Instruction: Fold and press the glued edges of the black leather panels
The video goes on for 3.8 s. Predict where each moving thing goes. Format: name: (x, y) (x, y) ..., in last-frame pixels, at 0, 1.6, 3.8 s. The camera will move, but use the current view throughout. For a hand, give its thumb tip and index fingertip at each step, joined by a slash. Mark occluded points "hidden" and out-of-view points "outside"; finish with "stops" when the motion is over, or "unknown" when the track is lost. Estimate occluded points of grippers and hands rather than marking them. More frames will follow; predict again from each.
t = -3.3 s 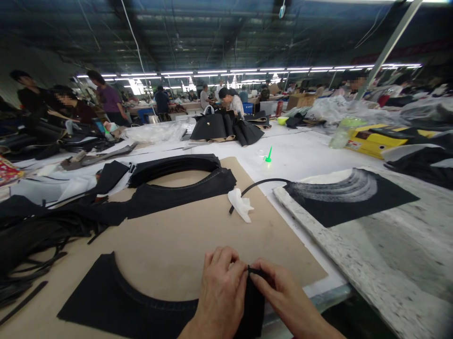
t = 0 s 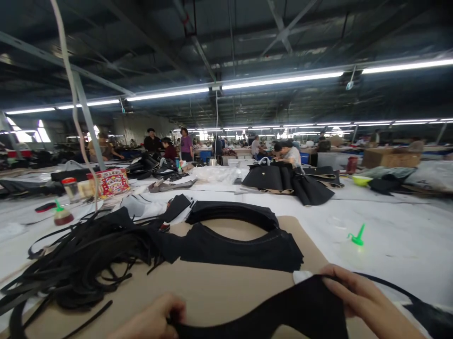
curved black leather panel: (273, 315) (236, 260) (236, 260)
left hand: (170, 336)/(181, 322) (322, 307)/(334, 306) outside
right hand: (320, 281)/(317, 285) outside outside

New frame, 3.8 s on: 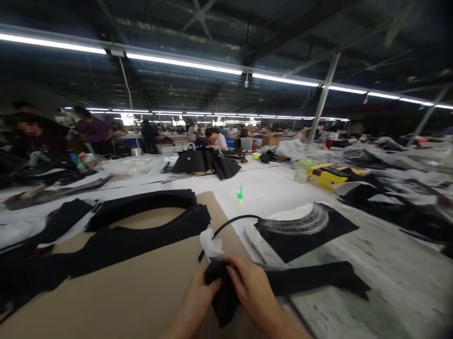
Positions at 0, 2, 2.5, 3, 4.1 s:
left hand: (229, 280)/(226, 272) outside outside outside outside

